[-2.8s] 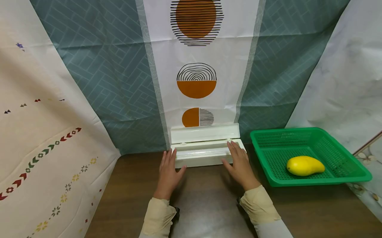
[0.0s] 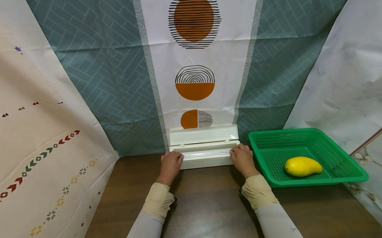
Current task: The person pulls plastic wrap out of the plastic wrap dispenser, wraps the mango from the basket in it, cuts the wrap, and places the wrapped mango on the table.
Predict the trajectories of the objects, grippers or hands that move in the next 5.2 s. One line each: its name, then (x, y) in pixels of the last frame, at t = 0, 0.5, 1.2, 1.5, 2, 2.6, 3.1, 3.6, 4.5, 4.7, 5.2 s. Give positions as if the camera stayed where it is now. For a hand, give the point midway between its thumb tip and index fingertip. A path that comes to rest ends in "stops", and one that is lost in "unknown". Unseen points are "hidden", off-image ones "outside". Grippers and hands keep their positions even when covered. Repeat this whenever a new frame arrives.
left hand: (182, 157) (181, 155) (181, 154) (181, 154) (180, 153) (180, 152) (179, 151) (179, 151) (178, 148) stops
right hand: (229, 152) (230, 151) (230, 149) (230, 148) (230, 147) (230, 146) (231, 145) (231, 144) (232, 143) stops

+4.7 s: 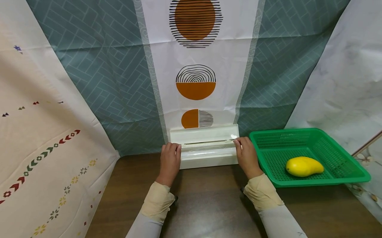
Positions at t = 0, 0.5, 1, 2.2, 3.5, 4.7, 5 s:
left hand: (179, 148) (178, 147) (177, 145) (176, 144) (174, 142) stops
right hand: (234, 142) (234, 141) (235, 140) (237, 138) (239, 136) (244, 134) (245, 133)

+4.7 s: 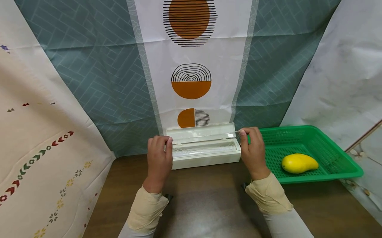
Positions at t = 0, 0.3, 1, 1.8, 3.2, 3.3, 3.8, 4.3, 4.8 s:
clear plastic wrap: (205, 143) (205, 143) (206, 142) (207, 142) (208, 161) (209, 164) (210, 175) (211, 180) (210, 183)
left hand: (169, 141) (169, 141) (169, 141) (168, 141) (170, 173) (171, 176) (175, 193) (177, 200) (180, 206)
right hand: (240, 133) (241, 132) (244, 131) (246, 129) (256, 163) (257, 167) (258, 186) (256, 196) (247, 201)

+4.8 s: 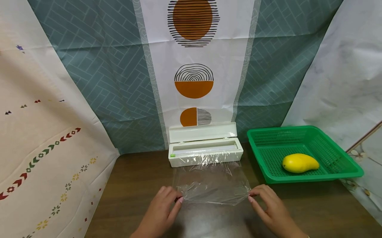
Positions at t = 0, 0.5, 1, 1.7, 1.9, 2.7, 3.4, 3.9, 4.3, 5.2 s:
clear plastic wrap: (211, 179) (211, 181) (210, 183) (210, 187) (210, 188) stops
left hand: (182, 200) (180, 207) (177, 215) (175, 227) (176, 228) (176, 230) (176, 229) (174, 230) (174, 230) (181, 212)
right hand: (247, 198) (246, 203) (246, 209) (246, 220) (246, 220) (245, 222) (245, 224) (246, 227) (248, 225) (249, 201)

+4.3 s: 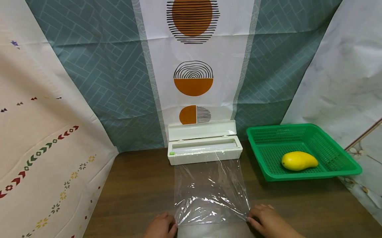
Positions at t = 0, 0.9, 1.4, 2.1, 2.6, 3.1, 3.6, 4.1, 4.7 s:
left hand: (173, 228) (181, 210) (188, 201) (195, 186) (194, 182) (192, 179) stops
right hand: (247, 223) (249, 199) (263, 185) (278, 172) (285, 166) (290, 161) stops

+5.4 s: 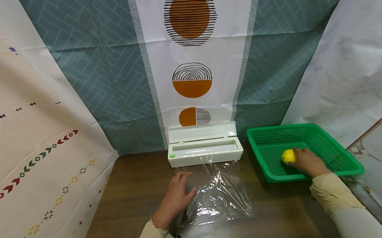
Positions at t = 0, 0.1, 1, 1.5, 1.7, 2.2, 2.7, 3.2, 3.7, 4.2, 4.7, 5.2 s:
yellow mango: (295, 158) (295, 157) (294, 155) (293, 153) (292, 153) (291, 151) (288, 148) (283, 146) (277, 143) (267, 141) (256, 141) (246, 142)
left hand: (191, 182) (191, 182) (190, 181) (189, 181) (189, 181) (189, 181) (190, 181) (190, 181) (189, 180) (189, 178) (189, 172) (191, 166)
right hand: (291, 157) (291, 157) (292, 154) (291, 152) (292, 152) (292, 150) (289, 148) (286, 146) (280, 145) (271, 145) (259, 146) (250, 146)

